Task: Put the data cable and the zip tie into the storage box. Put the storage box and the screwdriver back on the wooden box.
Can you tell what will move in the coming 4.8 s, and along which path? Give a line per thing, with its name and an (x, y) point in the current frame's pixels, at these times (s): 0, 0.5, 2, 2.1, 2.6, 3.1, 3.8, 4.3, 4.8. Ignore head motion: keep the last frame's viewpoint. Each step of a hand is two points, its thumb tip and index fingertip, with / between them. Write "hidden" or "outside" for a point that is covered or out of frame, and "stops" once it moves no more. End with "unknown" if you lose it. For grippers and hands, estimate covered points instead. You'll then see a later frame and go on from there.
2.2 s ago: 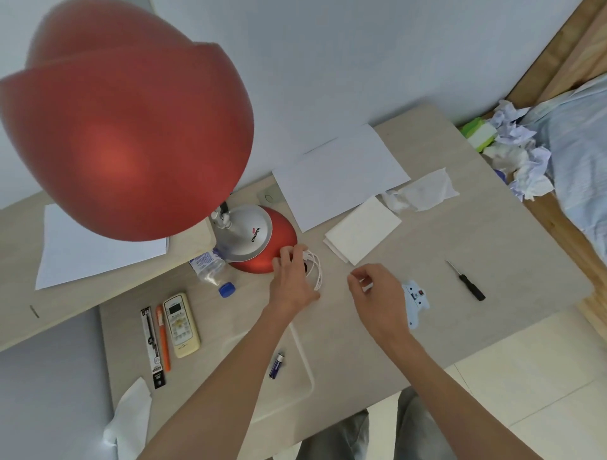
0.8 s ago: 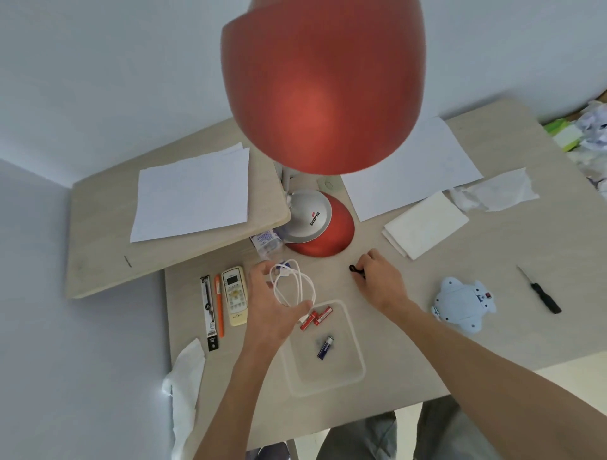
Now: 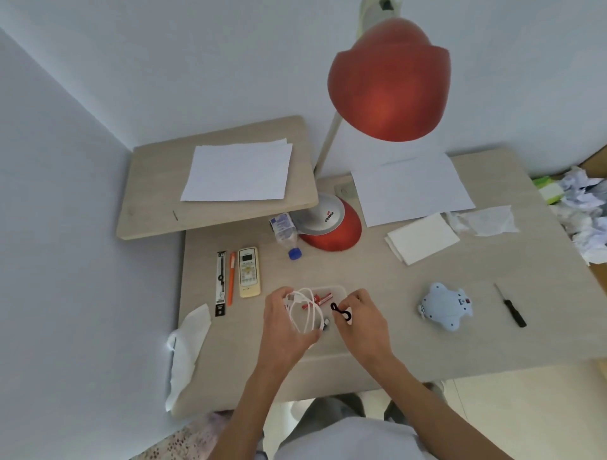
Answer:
white coiled data cable: (304, 310) (309, 316) (305, 324) (305, 324) (305, 324) (331, 316) (600, 340) outside hidden
black loop tie: (340, 311) (333, 322) (339, 325) (339, 325) (339, 325) (369, 326) outside outside hidden
clear plastic storage box: (321, 321) (321, 321) (321, 321) (321, 321) (321, 321) (358, 316) outside outside hidden
black-handled screwdriver: (511, 307) (511, 307) (506, 302) (504, 302) (492, 322) (489, 312) outside hidden hidden
left hand: (328, 330)/(294, 288) (327, 336)/(303, 297) (309, 325)/(285, 293) (307, 325)/(286, 292) (286, 334)/(283, 295) (317, 313)/(325, 274) outside/(603, 263) outside unknown
right hand: (336, 310)/(340, 310) (334, 320)/(342, 317) (505, 314)/(512, 295) (503, 317)/(509, 300) (492, 329)/(498, 325) (493, 312)/(491, 306) outside unknown

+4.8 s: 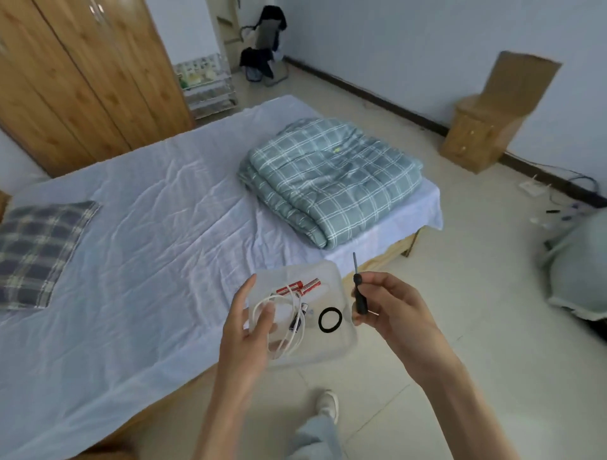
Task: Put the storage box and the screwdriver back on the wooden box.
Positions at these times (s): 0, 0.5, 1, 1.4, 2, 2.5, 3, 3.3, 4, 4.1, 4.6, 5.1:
white coiled data cable: (280, 322) (379, 205) (482, 142) (517, 114) (534, 57) (524, 33) (507, 33) (507, 41) (491, 92) (489, 96) (487, 103) (489, 103)
black loop tie: (330, 320) (414, 227) (509, 164) (541, 135) (551, 75) (537, 49) (520, 47) (517, 54) (496, 103) (494, 108) (493, 115) (494, 114)
clear plastic storage box: (303, 315) (398, 208) (499, 146) (532, 117) (544, 59) (532, 35) (515, 35) (513, 42) (495, 94) (493, 99) (491, 106) (491, 105)
black-handled screwdriver: (358, 287) (465, 196) (568, 126) (590, 102) (590, 46) (567, 27) (541, 26) (532, 37) (512, 103) (511, 107) (506, 113) (506, 112)
left hand: (272, 296)/(257, 271) (383, 180)/(379, 161) (492, 118)/(486, 104) (525, 94)/(523, 80) (541, 37)/(537, 28) (529, 18)/(529, 8) (509, 24)/(513, 14) (510, 32)/(513, 26) (497, 83)/(495, 85) (494, 88)/(493, 89) (490, 97)/(491, 95) (492, 98)/(491, 95)
right hand: (364, 291)/(355, 286) (469, 199)/(462, 196) (573, 128)/(567, 126) (593, 103)/(589, 102) (593, 45)/(589, 46) (569, 27)/(566, 28) (542, 25)/(540, 27) (533, 37)/(533, 37) (513, 103)/(514, 102) (511, 107)/(512, 106) (507, 114)/(507, 113) (506, 112)/(507, 112)

